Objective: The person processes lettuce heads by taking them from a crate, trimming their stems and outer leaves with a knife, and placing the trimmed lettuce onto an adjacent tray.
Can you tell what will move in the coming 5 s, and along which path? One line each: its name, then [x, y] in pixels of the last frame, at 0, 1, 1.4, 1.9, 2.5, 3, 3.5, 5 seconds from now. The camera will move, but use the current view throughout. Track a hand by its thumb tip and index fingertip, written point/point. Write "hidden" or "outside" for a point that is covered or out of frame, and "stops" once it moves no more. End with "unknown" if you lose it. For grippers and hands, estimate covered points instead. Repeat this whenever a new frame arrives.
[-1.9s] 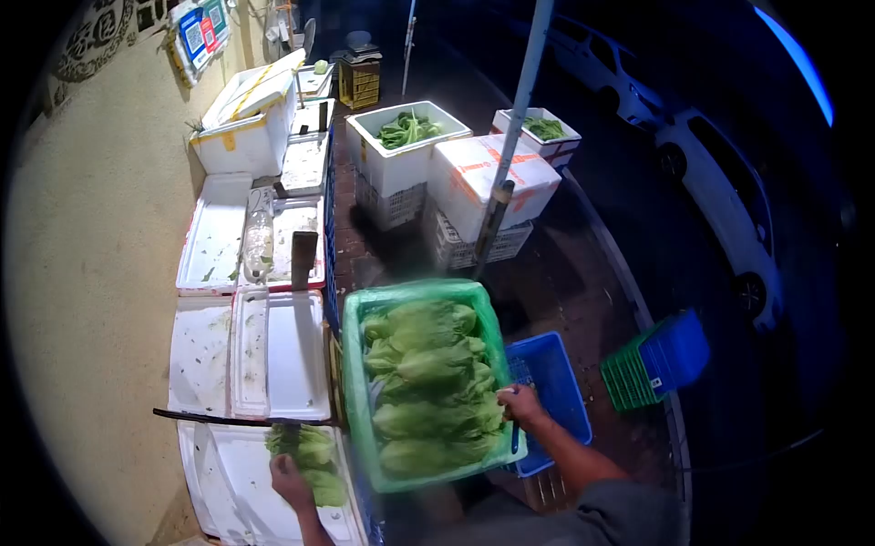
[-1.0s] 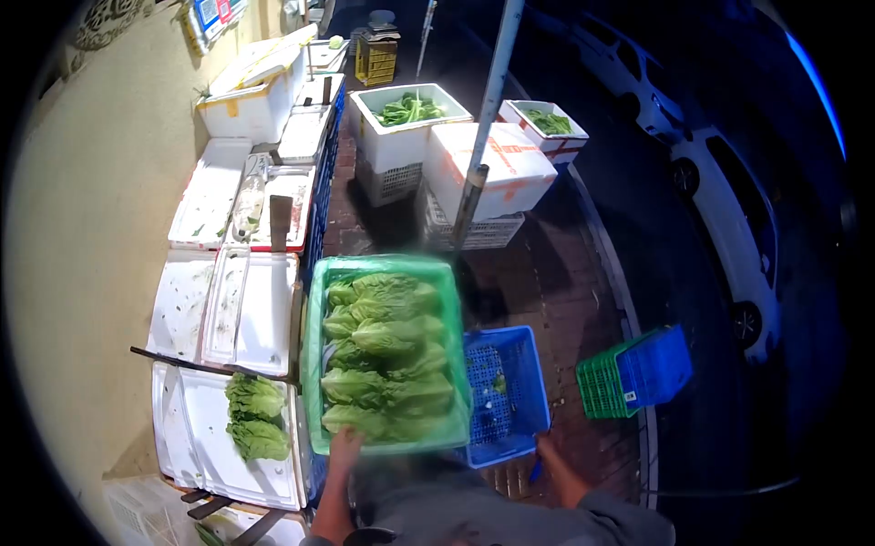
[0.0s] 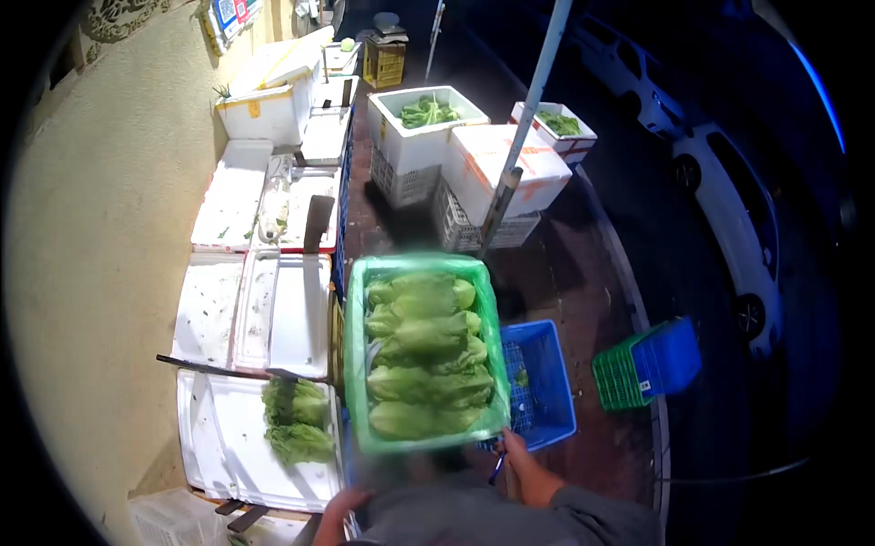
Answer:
blue-handled knife: [499, 461] [534, 462] [540, 468] [538, 462] [529, 456] [525, 399] [511, 405] [515, 402]
romaine lettuce head: [429, 334] [429, 334] [429, 335] [438, 337] [448, 351] [459, 377] [470, 397] [479, 400]
left hand: [373, 488]/[370, 486] [427, 345]/[411, 329] [418, 326]/[404, 326] [435, 326]/[408, 316] [455, 363]/[437, 341] [446, 358]/[462, 359] [459, 386]/[475, 385] [464, 387]/[478, 387]
right hand: [502, 426]/[498, 433] [520, 439]/[518, 441] [530, 446]/[528, 447] [525, 440]/[524, 441] [518, 445]/[516, 442] [523, 396]/[521, 382] [504, 410]/[515, 382] [520, 409]/[518, 390]

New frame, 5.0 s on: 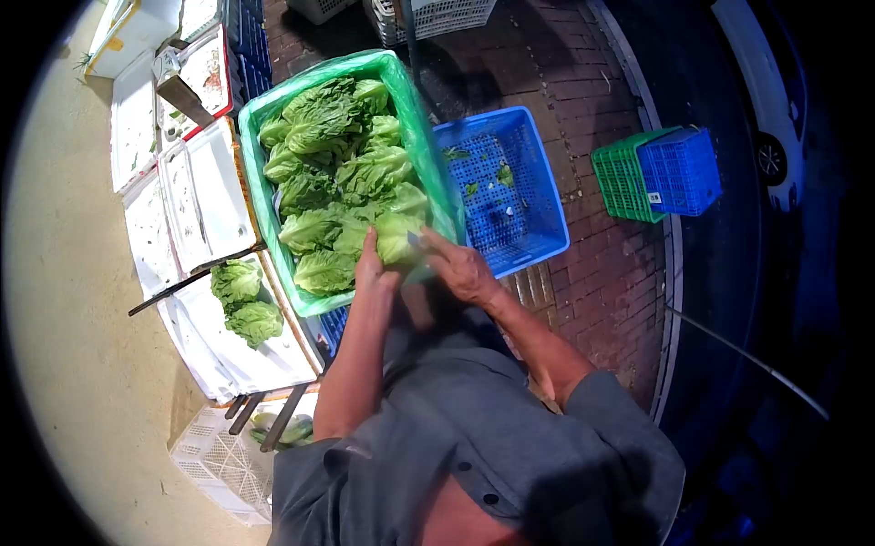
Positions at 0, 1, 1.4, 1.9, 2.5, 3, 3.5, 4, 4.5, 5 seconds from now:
blue-handled knife: [424, 248] [531, 264] [462, 250] [311, 158] [293, 147] [328, 137] [401, 124] [442, 161] [463, 186] [467, 196]
romaine lettuce head: [396, 238] [262, 366] [273, 350] stops
romaine lettuce head: [324, 128] [324, 128] [324, 128] [324, 128] [316, 118] [331, 123] [378, 112] [422, 148] [439, 166] [442, 178]
left hand: [368, 227]/[392, 220] [259, 366]/[266, 357] [270, 355]/[278, 344] [280, 368]/[292, 364] [251, 346]/[257, 343] [299, 200]/[322, 197] [350, 117]/[378, 106] [392, 139]/[418, 139] [416, 157]/[440, 157] [424, 168]/[446, 172]
right hand: [431, 259]/[427, 229] [521, 233]/[523, 241] [445, 213]/[450, 224] [303, 163]/[305, 153] [284, 151]/[284, 143] [331, 142]/[318, 120] [389, 135]/[391, 107] [432, 170]/[440, 130] [452, 195]/[463, 155] [463, 210]/[464, 175]

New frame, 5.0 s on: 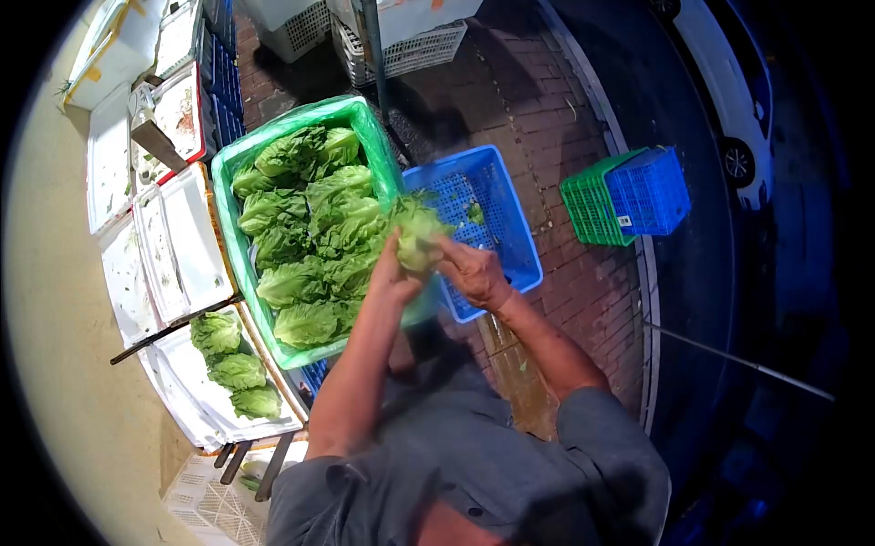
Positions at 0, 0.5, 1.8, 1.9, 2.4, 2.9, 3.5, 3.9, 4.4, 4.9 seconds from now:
blue-handled knife: [442, 254] [447, 262] [480, 290] [476, 294] [466, 308] [472, 303] [257, 174] [269, 167] stops
romaine lettuce head: [416, 233] [422, 237] [256, 448] [260, 448] [267, 431] stops
left hand: [397, 225]/[419, 228] [401, 226]/[422, 231] [266, 447]/[262, 445] [268, 443]/[265, 448] [279, 426]/[288, 441] [276, 421]/[284, 437] [292, 429]/[302, 424] [280, 416]/[287, 413] stops
right hand: [438, 268]/[437, 234] [446, 271]/[444, 240] [448, 266]/[458, 273] [441, 270]/[451, 276] [430, 292]/[438, 293] [440, 273]/[448, 276] [262, 181]/[253, 161] [278, 173]/[263, 148] [274, 175]/[260, 152] [272, 176]/[260, 155]

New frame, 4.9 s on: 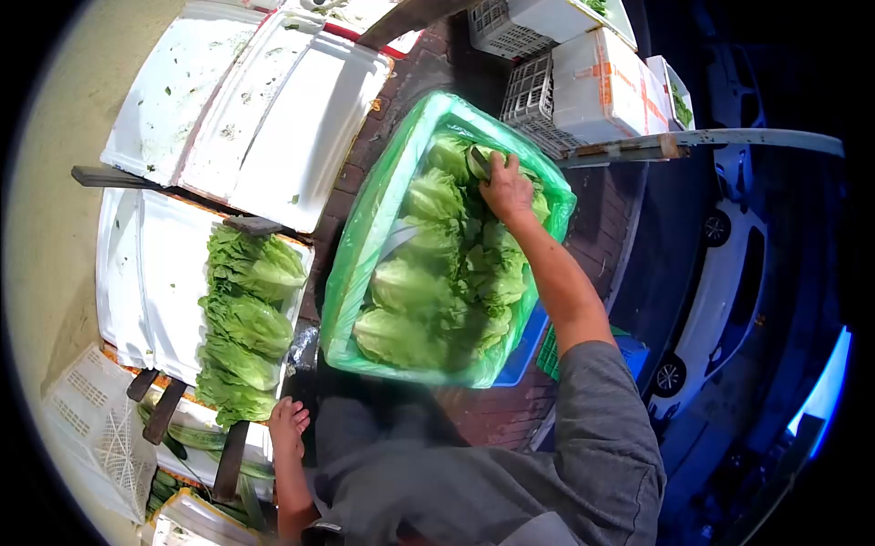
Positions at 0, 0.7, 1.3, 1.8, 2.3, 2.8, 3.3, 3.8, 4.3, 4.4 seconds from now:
blue-handled knife: [485, 168] [497, 161] [500, 173] [551, 239] [531, 364] [550, 354] [563, 380] stops
romaine lettuce head: [507, 180] [506, 177] [510, 183] [522, 193] [530, 213] [531, 291] [527, 328] [539, 338] stops
left hand: [287, 402]/[289, 398] [404, 311]/[402, 298] [469, 163]/[471, 141] [511, 190]/[479, 161] [526, 233]/[513, 183] [514, 273]/[524, 271] [518, 319]/[528, 319] [534, 328]/[537, 328] stops
right hand: [484, 183]/[496, 156] [486, 173]/[505, 162] [492, 187]/[512, 167] [541, 236]/[554, 216] [540, 342]/[531, 337] [547, 357]/[562, 335] [551, 383]/[580, 357] [558, 388]/[581, 362] stops

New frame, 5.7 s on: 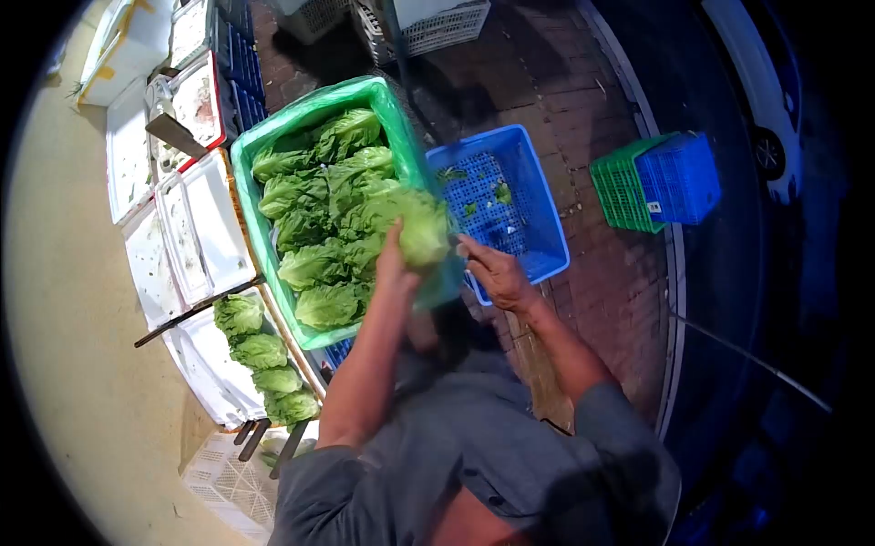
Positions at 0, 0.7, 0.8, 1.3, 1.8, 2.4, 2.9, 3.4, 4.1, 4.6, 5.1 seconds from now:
blue-handled knife: [472, 259] [482, 281] [479, 281] [431, 299] [361, 316] [359, 309] [350, 310] [408, 316] [448, 321] [474, 312] [497, 329]
romaine lettuce head: [416, 225] [443, 222] [443, 223] [374, 254] [234, 354] [204, 336] stops
romaine lettuce head: [328, 306] [328, 306] [328, 306] [328, 306] [328, 306] [328, 306] [328, 306] [328, 306] [334, 305] [343, 309] [339, 327]
left hand: [402, 218]/[423, 217] [424, 224]/[403, 213] [381, 229]/[365, 220] [365, 277]/[372, 264] [234, 366]/[241, 357] [197, 332]/[205, 354] [198, 335]/[204, 354] [252, 332]/[258, 331] [318, 314]/[300, 306] [337, 301]/[321, 310] [328, 324]/[319, 317]
right hand: [470, 265]/[464, 234] [470, 254]/[466, 238] [476, 250]/[465, 243] [412, 289]/[407, 256] [332, 315]/[330, 289] [332, 303]/[337, 281] [318, 299]/[328, 281] [372, 300]/[383, 287] [413, 299]/[420, 289] [454, 275]/[459, 274] [473, 294]/[479, 296]

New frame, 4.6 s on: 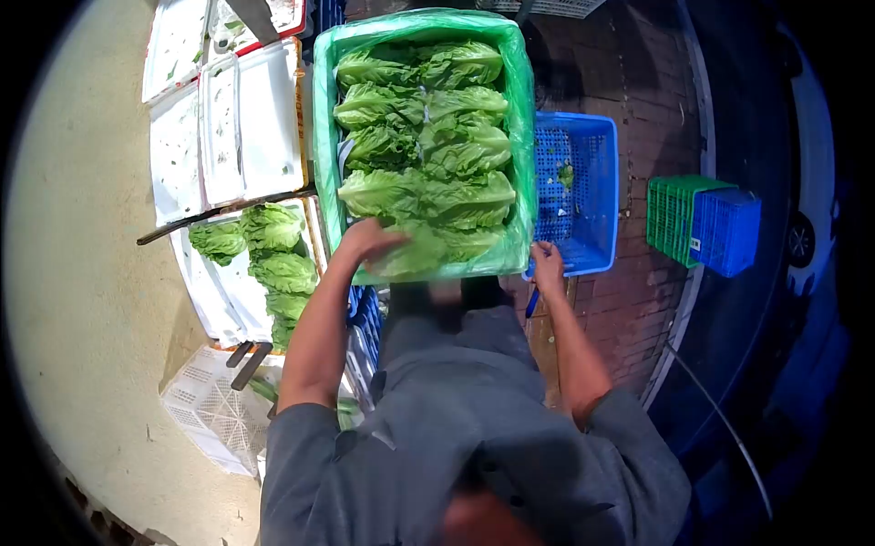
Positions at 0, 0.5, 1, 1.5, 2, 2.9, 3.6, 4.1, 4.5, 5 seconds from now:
blue-handled knife: [536, 291] [552, 314] [531, 276] [519, 285] [548, 276] [615, 301] [525, 270] [524, 271] [520, 264] [520, 256]
romaine lettuce head: [406, 251] [398, 271] [429, 215] [472, 224] [483, 217] [468, 216] [486, 206] stops
loose lettuce leaf: hidden hidden hidden hidden hidden [617, 214] [598, 203] stops
left hand: [408, 242]/[380, 246] [395, 268]/[378, 254] [395, 215]/[428, 207] [444, 223]/[479, 215] [422, 245]/[535, 194] [434, 220]/[486, 197] [456, 213]/[491, 201] stops
right hand: [529, 248]/[531, 248] [542, 273]/[543, 276] [531, 256]/[522, 242] [503, 285]/[527, 239] [527, 271]/[519, 268] [622, 253]/[620, 250] [509, 277]/[540, 234] [509, 281]/[542, 237] [516, 278]/[536, 236] [524, 270]/[533, 234]

